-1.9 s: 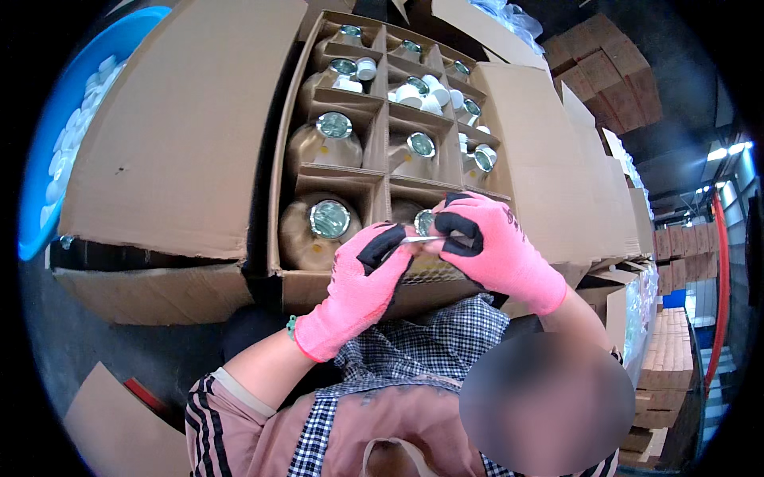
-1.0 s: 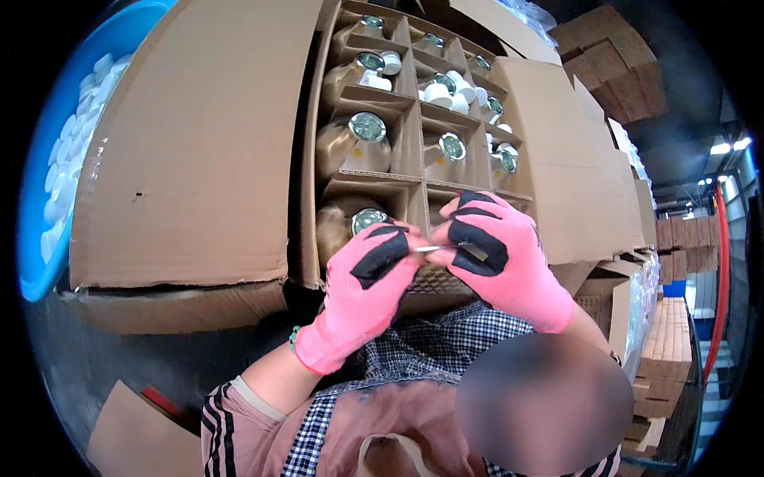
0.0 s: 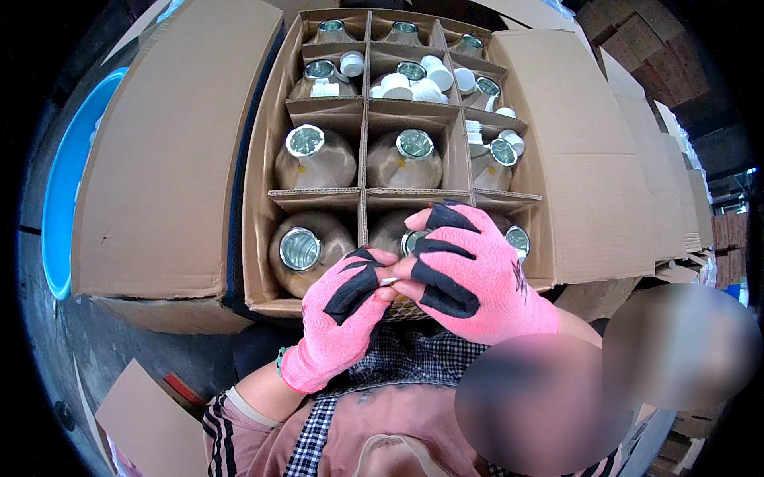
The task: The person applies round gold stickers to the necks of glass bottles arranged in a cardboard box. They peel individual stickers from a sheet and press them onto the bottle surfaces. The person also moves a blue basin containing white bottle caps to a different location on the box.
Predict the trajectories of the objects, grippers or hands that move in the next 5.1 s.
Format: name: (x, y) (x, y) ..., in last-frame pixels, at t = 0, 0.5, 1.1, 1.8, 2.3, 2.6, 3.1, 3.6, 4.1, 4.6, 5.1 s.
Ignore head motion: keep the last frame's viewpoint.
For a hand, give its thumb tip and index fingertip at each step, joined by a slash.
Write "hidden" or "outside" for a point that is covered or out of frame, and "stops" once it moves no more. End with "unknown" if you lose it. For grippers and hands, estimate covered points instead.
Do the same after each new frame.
sheet of round gold stickers: (406, 305) (395, 291) (442, 276) (441, 279) (442, 279) (442, 278) (439, 278) (442, 276) (439, 267) (443, 268) (444, 273)
stack of white bottle caps: (395, 87) (395, 87) (395, 87) (395, 87) (387, 85) (412, 70) (443, 180) stops
stack of white bottle caps: (426, 93) (426, 93) (426, 93) (426, 93) (426, 93) (426, 93) (422, 93) (439, 76) (448, 167) stops
left hand: (389, 295)/(394, 277) (371, 259)/(383, 252) (380, 256)/(391, 250) (382, 255)/(395, 256) (392, 251)/(400, 248) (404, 251)/(407, 246) (399, 251)/(403, 241) (403, 247)/(407, 241) (386, 239)/(393, 235) (386, 240)/(392, 237) (383, 243)/(390, 242)
right hand: (413, 293)/(405, 269) (417, 290)/(404, 277) (486, 108)/(484, 99) (487, 99)/(473, 85) (382, 85)/(396, 65) (403, 64)/(421, 59) (414, 96)/(424, 92) (431, 84)/(445, 71) (438, 144)/(449, 144) (468, 57)/(469, 55) (490, 107)/(488, 96)

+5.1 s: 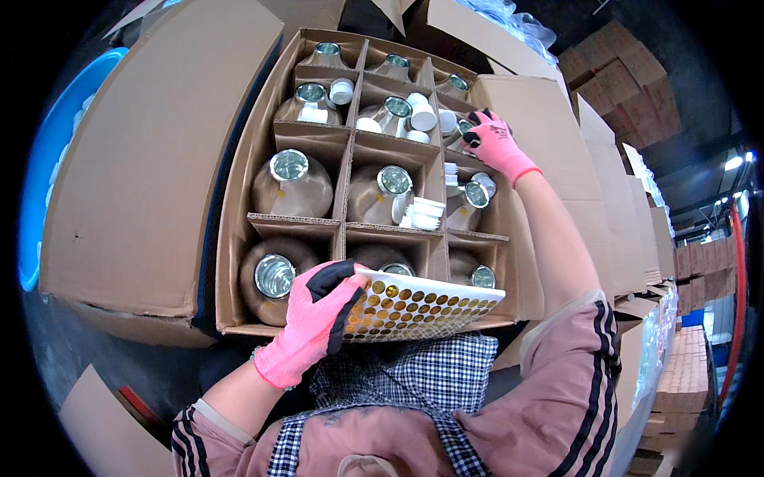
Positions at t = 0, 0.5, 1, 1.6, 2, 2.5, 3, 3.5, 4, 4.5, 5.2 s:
sheet of round gold stickers: (418, 309) (422, 311) (421, 312) (421, 313) (419, 313) (420, 315) (419, 320) (417, 312) (421, 312) (417, 312) (384, 318)
left hand: (361, 278)/(367, 276) (358, 285)/(370, 286) (362, 287)/(370, 283) (362, 289)/(371, 287) (362, 286)/(370, 283) (361, 288)/(372, 291) (367, 294)/(375, 295) (364, 291)/(374, 289) (370, 288)/(378, 285) (361, 285)/(370, 280) (322, 318)/(315, 295)
right hand: (468, 149)/(467, 138) (466, 147)/(456, 134) (466, 139)/(454, 132) (467, 142)/(452, 127) (462, 141)/(452, 125) (460, 148)/(456, 136) (464, 140)/(451, 130) (458, 139)/(453, 112) (497, 128)/(484, 122) (500, 302)/(489, 280) (453, 316)/(464, 281)

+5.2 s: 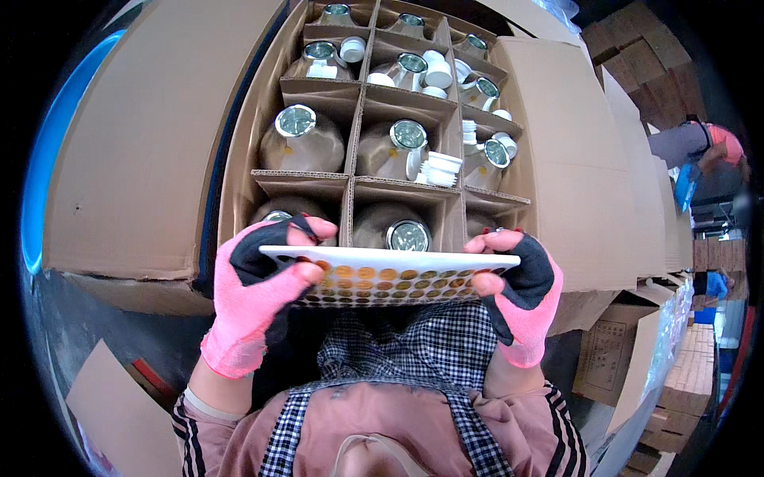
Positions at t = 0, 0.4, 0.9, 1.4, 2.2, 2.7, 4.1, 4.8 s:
sheet of round gold stickers: (389, 277) (390, 285) (369, 298) (382, 316) (384, 324) (385, 326) (385, 344) (336, 342)
left hand: (319, 273)/(315, 250) (281, 263)/(291, 252) (352, 327)/(339, 252) (353, 321)/(352, 305) (357, 330)/(354, 316) (360, 331)/(357, 319) (359, 343)/(358, 321) (361, 299)/(361, 293)
right hand: (468, 279)/(481, 240) (459, 290)/(470, 262) (417, 306)/(437, 293) (397, 320)/(402, 304) (397, 321)/(402, 309) (399, 324)/(401, 312) (414, 334)/(409, 322) (415, 77)/(413, 71)

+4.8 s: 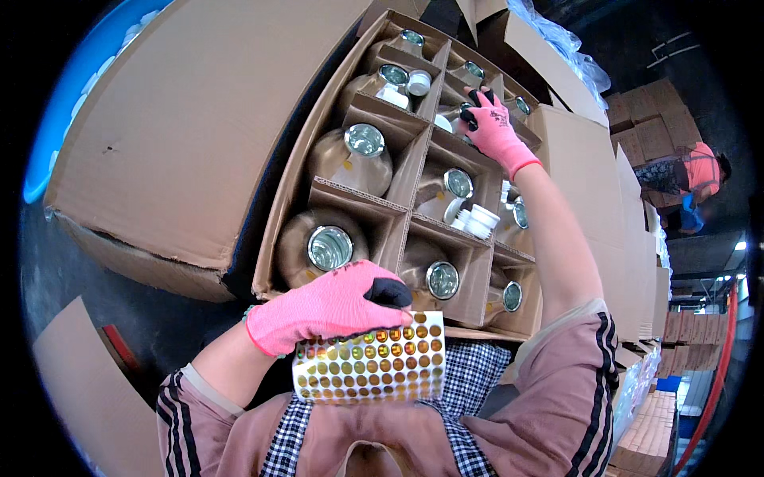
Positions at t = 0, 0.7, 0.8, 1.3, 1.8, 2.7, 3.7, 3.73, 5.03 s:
sheet of round gold stickers: (370, 360) (375, 356) (373, 357) (413, 324) (420, 329) (429, 327) (383, 327) (384, 329) (364, 336)
left hand: (405, 325)/(400, 319) (409, 314)/(404, 305) (405, 314)/(397, 303) (396, 320)/(390, 294) (389, 325)/(385, 300) (390, 329)/(381, 314) (373, 309)/(370, 303) (372, 311)/(370, 304) (352, 315)/(362, 303)
right hand: (464, 125)/(464, 119) (468, 113)/(476, 93) (483, 100)/(496, 93) (462, 309)/(465, 287) (470, 320)/(476, 310) (470, 323)/(476, 306) (402, 79)/(404, 73) (397, 81)/(399, 76) (386, 100)/(380, 86)

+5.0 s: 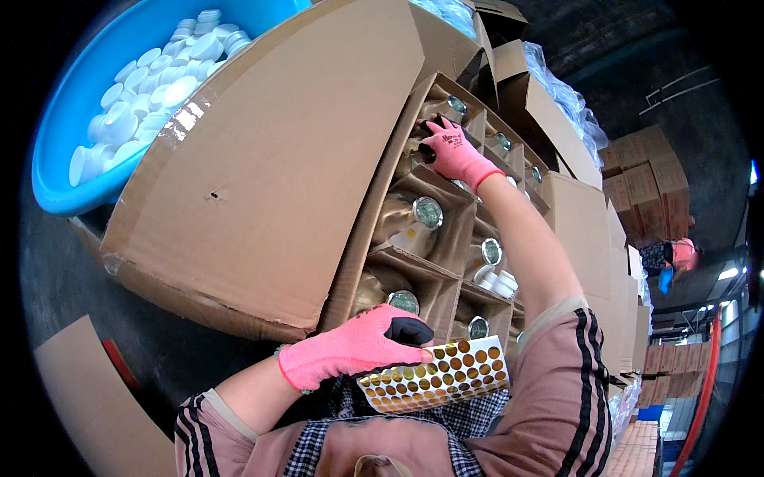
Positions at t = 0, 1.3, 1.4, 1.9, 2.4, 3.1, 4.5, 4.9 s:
sheet of round gold stickers: (434, 376) (462, 375) (463, 377) (458, 364) (401, 343) (385, 346) (456, 342) (451, 352)
left hand: (429, 360)/(428, 350) (434, 377)/(427, 364) (436, 378)/(429, 366) (437, 361)/(432, 348) (367, 342)/(356, 329) (356, 345)/(339, 329) (434, 347)/(430, 335) (435, 344)/(424, 336)
right hand: (430, 163)/(426, 148) (498, 367)/(505, 350) (499, 368)/(505, 352) (538, 337)/(547, 326) (545, 187)/(548, 182) (522, 179)/(521, 169) (481, 324)/(478, 307) (479, 320)/(476, 315)

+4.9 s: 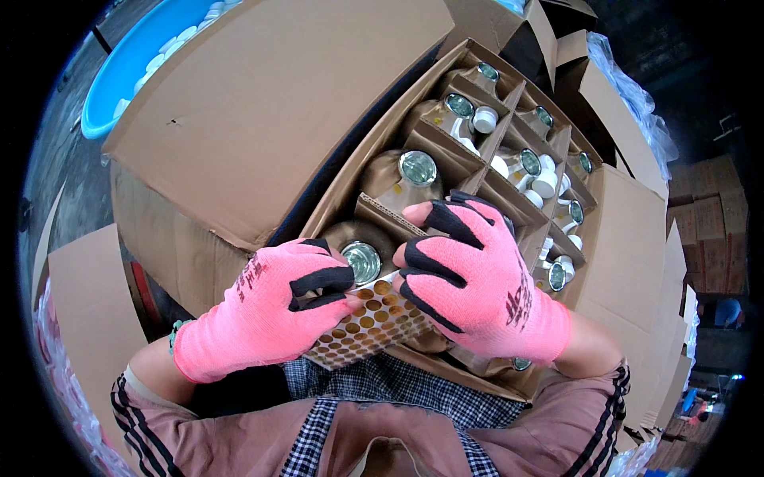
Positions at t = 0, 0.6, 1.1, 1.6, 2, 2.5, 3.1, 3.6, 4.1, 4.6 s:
sheet of round gold stickers: (370, 322) (371, 274) (369, 279) (368, 278) (375, 277) (389, 312) (378, 327) (382, 339) (378, 348) (374, 369)
left hand: (353, 306)/(343, 291) (319, 255)/(312, 247) (326, 268)/(312, 262) (328, 269)/(317, 260) (334, 259)/(328, 248) (356, 291)/(353, 271) (344, 321)/(344, 305) (339, 328)/(348, 316) (335, 336)/(342, 321) (335, 343)/(342, 329)
right hand: (426, 296)/(411, 282) (551, 119)/(557, 111) (532, 129)/(531, 117) (532, 130)/(532, 113) (539, 102)/(557, 96) (431, 279)/(437, 239) (419, 325)/(426, 305) (419, 330)/(431, 311) (422, 337)/(426, 325) (433, 342)/(420, 329)

